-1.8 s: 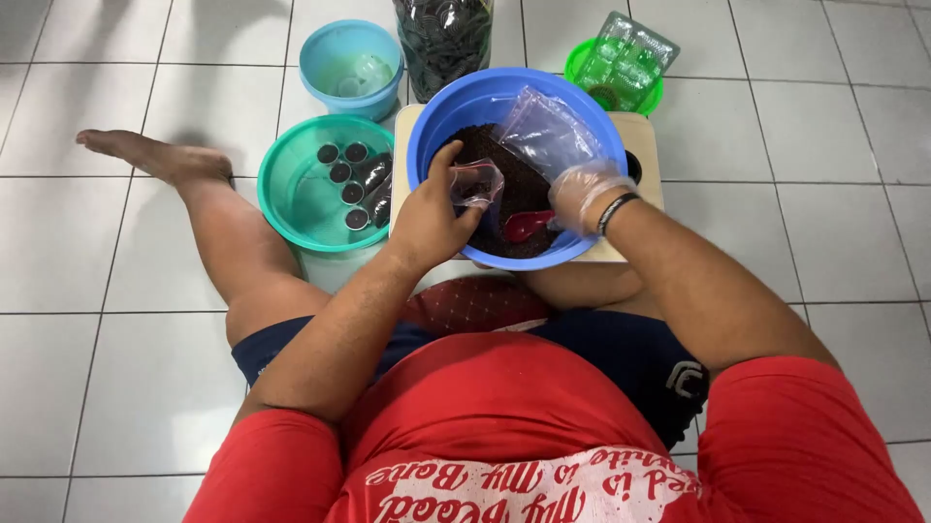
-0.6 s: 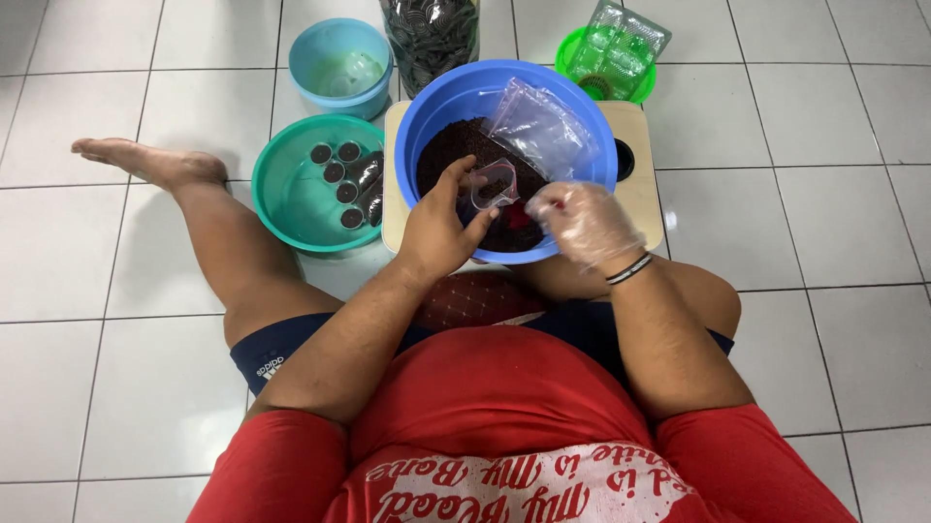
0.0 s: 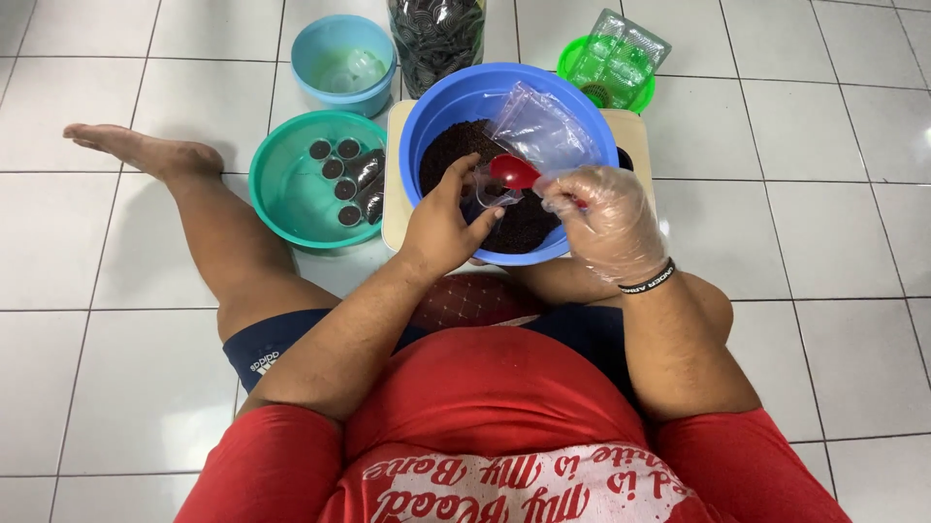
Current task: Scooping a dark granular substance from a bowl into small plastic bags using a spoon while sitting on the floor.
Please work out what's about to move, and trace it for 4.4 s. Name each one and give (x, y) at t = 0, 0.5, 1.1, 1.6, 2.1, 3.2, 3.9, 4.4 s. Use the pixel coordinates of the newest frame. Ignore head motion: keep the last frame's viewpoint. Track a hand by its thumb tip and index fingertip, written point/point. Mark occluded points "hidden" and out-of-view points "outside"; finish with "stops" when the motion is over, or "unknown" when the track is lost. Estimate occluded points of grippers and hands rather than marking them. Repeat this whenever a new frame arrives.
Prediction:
red plastic spoon: (531, 177) (531, 212) (561, 157) (547, 202) (560, 176) (551, 191) (565, 178) (519, 224)
left hand: (498, 211)/(474, 157) (471, 199)/(477, 157) (477, 200)/(472, 155) (483, 210)/(473, 154) (479, 208)/(472, 154) (484, 205)/(471, 156) (485, 212)/(473, 158) (455, 253)/(455, 217)
right hand: (541, 192)/(540, 198) (541, 211)/(541, 211) (587, 162)/(578, 165) (562, 197)/(559, 199) (582, 163)/(572, 165) (563, 177)/(558, 177) (593, 169)/(579, 167) (526, 203)/(513, 172)

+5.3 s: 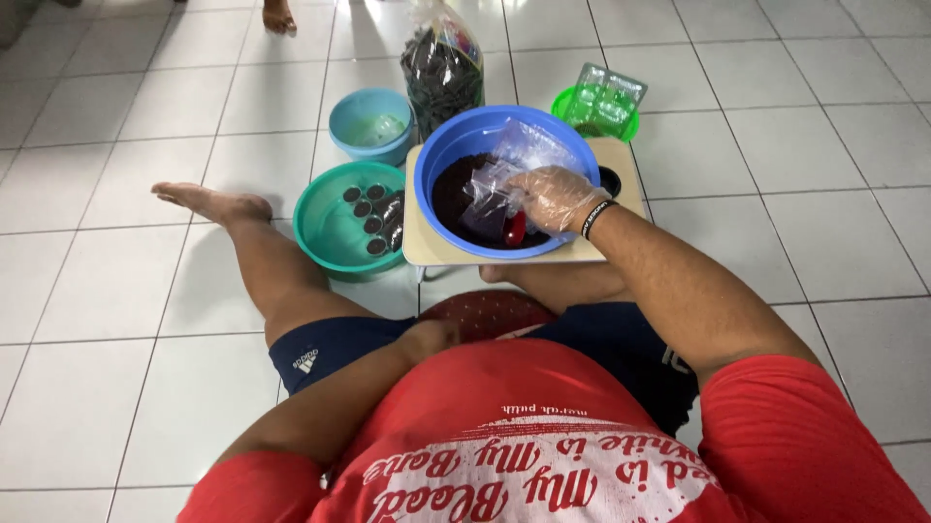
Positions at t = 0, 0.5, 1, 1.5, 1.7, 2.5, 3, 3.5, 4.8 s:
red plastic spoon: (516, 225) (519, 224) (527, 206) (527, 221) (547, 211) (546, 194) (530, 210) hidden (519, 224)
left hand: (477, 334)/(472, 322) (392, 340)/(382, 338) (504, 232)/(481, 170) (494, 203)/(475, 169) (489, 200)/(467, 168) (490, 209)/(474, 164) (495, 213)/(473, 157) (285, 275)/(281, 247) (349, 135)/(326, 100)
right hand: (515, 199)/(509, 192) (514, 194)/(511, 187) (508, 206)/(503, 199) (532, 199)/(528, 202) (542, 194)/(538, 194) (536, 201)/(540, 199) (518, 209)/(509, 199) (512, 198)/(495, 190) (512, 203)/(516, 206)

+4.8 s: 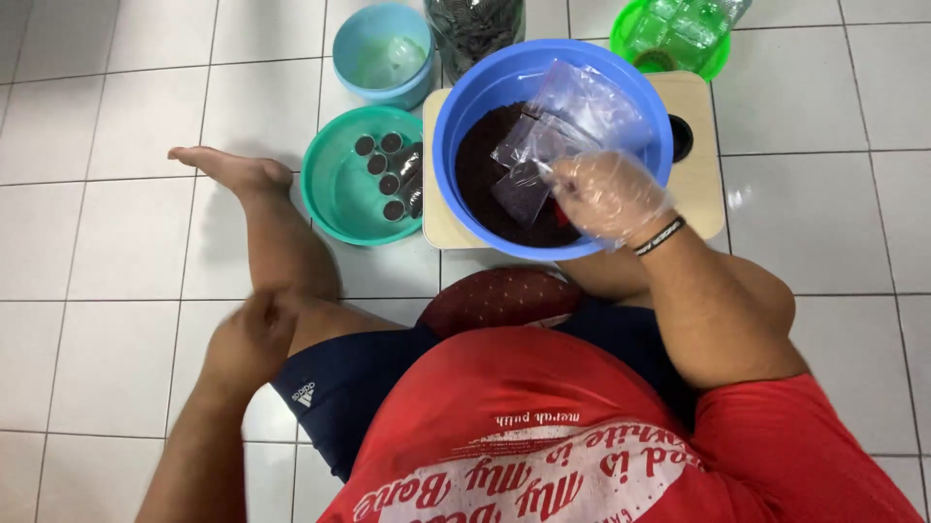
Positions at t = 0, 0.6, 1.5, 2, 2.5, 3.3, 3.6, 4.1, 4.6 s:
red plastic spoon: (561, 214) (567, 218) (576, 225) (532, 215) (552, 237) (590, 198) (576, 236) (602, 196) (611, 192)
left hand: (348, 99)/(315, 44) (539, 202)/(527, 167) (529, 202)/(512, 166) (546, 207)/(516, 160) (546, 210)/(515, 157) (545, 213)/(512, 150) stops
right hand: (555, 186)/(560, 191) (558, 200)/(540, 183) (601, 190)/(590, 191) (586, 173)/(578, 176) (575, 217)/(570, 223) (621, 161)/(609, 167) (599, 194)/(583, 194) (635, 153)/(628, 149) (655, 150)/(638, 144)

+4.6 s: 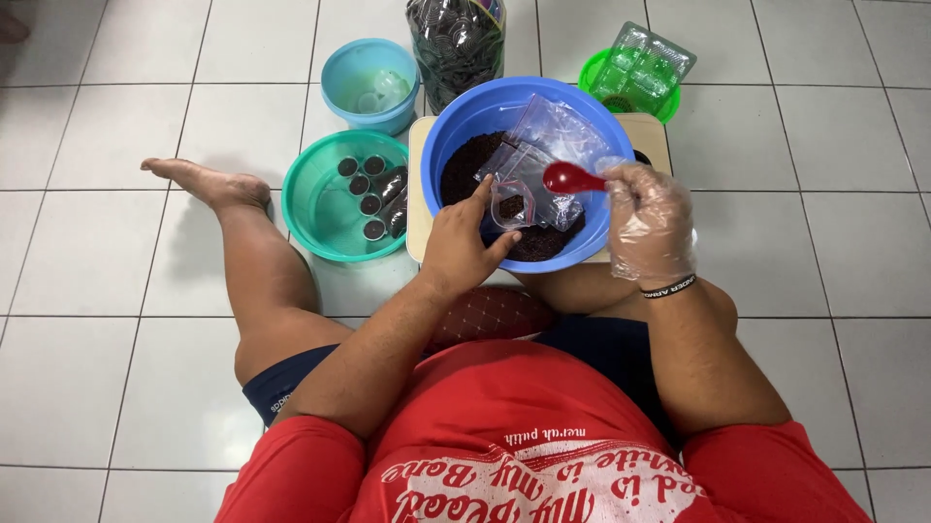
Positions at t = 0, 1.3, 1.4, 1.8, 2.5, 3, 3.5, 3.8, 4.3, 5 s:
red plastic spoon: (585, 180) (621, 234) stops
small clear plastic bag: (512, 208) (513, 206) (513, 206) (546, 231) (521, 212) (515, 224) (507, 205) (505, 192) (495, 201) (474, 194)
large blue plastic bowl: (528, 174) (528, 174) (528, 174) (527, 182) (527, 206) (531, 211) (528, 202) (527, 191) stops
left hand: (515, 238)/(487, 175) (509, 238)/(489, 176) (510, 238)/(489, 176) (537, 259)/(522, 197) (505, 221)/(512, 203) (497, 236)/(507, 207) (495, 202)/(500, 186) (487, 187)/(497, 177) (487, 205)/(491, 181) (472, 196)/(459, 171)
right hand: (617, 176)/(602, 170) (550, 179)/(563, 173) (547, 194)/(552, 184) (601, 197)/(617, 179) (601, 185)/(608, 166) (616, 166)/(628, 133) (593, 220)/(642, 176) (599, 182)/(612, 171) (610, 156)/(631, 144) (597, 177)/(621, 194)

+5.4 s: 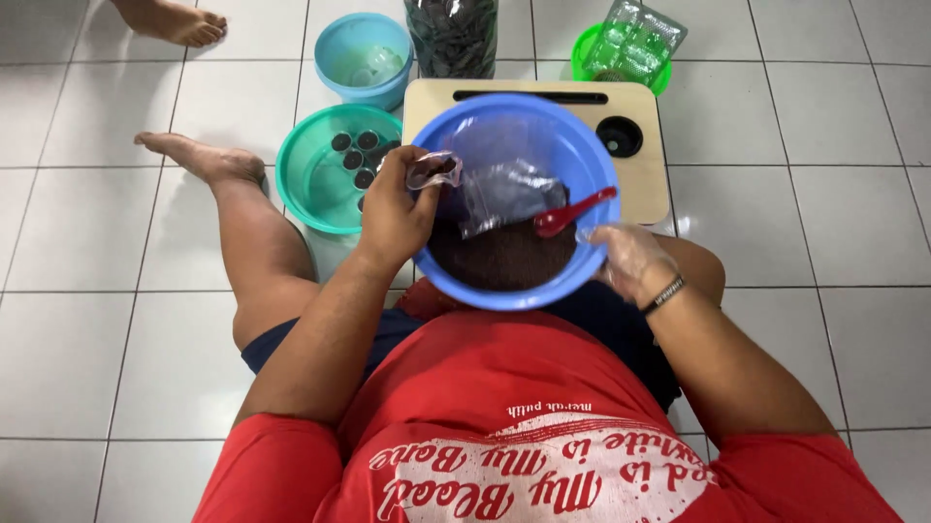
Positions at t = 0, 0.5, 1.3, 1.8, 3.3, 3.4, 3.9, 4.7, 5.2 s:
red plastic spoon: (572, 212) (572, 212) (572, 212) (745, 313) (739, 181) (680, 148) (570, 133) (522, 159) (543, 169)
small clear plastic bag: (438, 176) (428, 215) (625, 249) (625, 251) (556, 206) (516, 173) (445, 151) (508, 189) (508, 189)
large blue plastic bowl: (514, 200) (506, 228) (686, 275) (679, 268) (638, 209) (593, 176) (505, 152) (510, 156) (541, 188)
small wooden lap table: (534, 153) (534, 153) (534, 153) (534, 153) (534, 153) (534, 153) (534, 153) (534, 153) (545, 175)
left hand: (433, 182)/(421, 157) (423, 217)/(415, 198) (615, 242)/(617, 224) (617, 246)/(619, 230) (543, 205)/(539, 186) (506, 177)/(499, 158) (435, 156)/(426, 140) (407, 145)/(399, 121) (439, 243)/(420, 222)
right hand: (590, 239)/(597, 230) (581, 272)/(581, 262) (728, 339)/(753, 319) (727, 303)/(738, 278) (739, 180)/(741, 183) (688, 148)/(687, 147) (582, 129)/(592, 129) (529, 182)/(547, 184) (552, 180)/(566, 181)

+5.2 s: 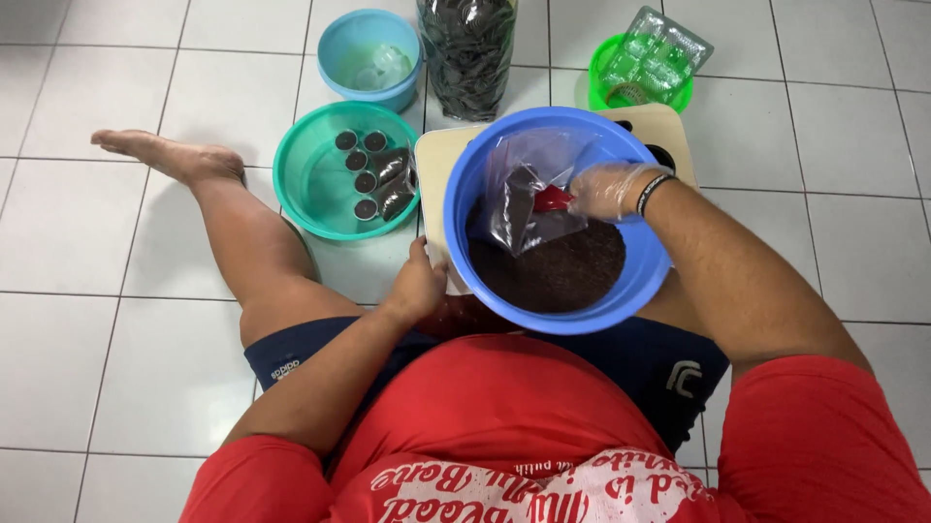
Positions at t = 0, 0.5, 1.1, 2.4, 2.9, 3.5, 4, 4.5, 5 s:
red plastic spoon: (560, 198) (562, 206) (571, 188) (596, 158) (596, 158) (596, 158) (596, 158) hidden hidden
small clear plastic bag: (514, 208) (514, 208) (514, 208) (514, 208) (514, 208) (514, 208) (514, 208) (514, 208) (526, 185)
large blue plastic bowl: (557, 219) (572, 232) (577, 213) (584, 180) stops
small wooden lap table: (559, 198) (557, 194) (563, 182) (564, 169) (556, 173) (547, 179) (556, 189) stops
left hand: (443, 262)/(424, 238) (444, 265)/(426, 243) (436, 238)/(417, 217) (439, 198)/(415, 176) (432, 200)/(415, 176) (429, 193)/(439, 216) (410, 211)/(424, 231) (426, 206)/(430, 195) (533, 219)/(502, 149)
right hand: (568, 208)/(582, 208) (567, 212)/(576, 208) (581, 190)/(585, 186) (739, 109)/(749, 79) (752, 171)/(737, 177) (694, 234)/(696, 229) (699, 236)/(697, 229) (554, 163)/(571, 137) (546, 178)/(556, 184)

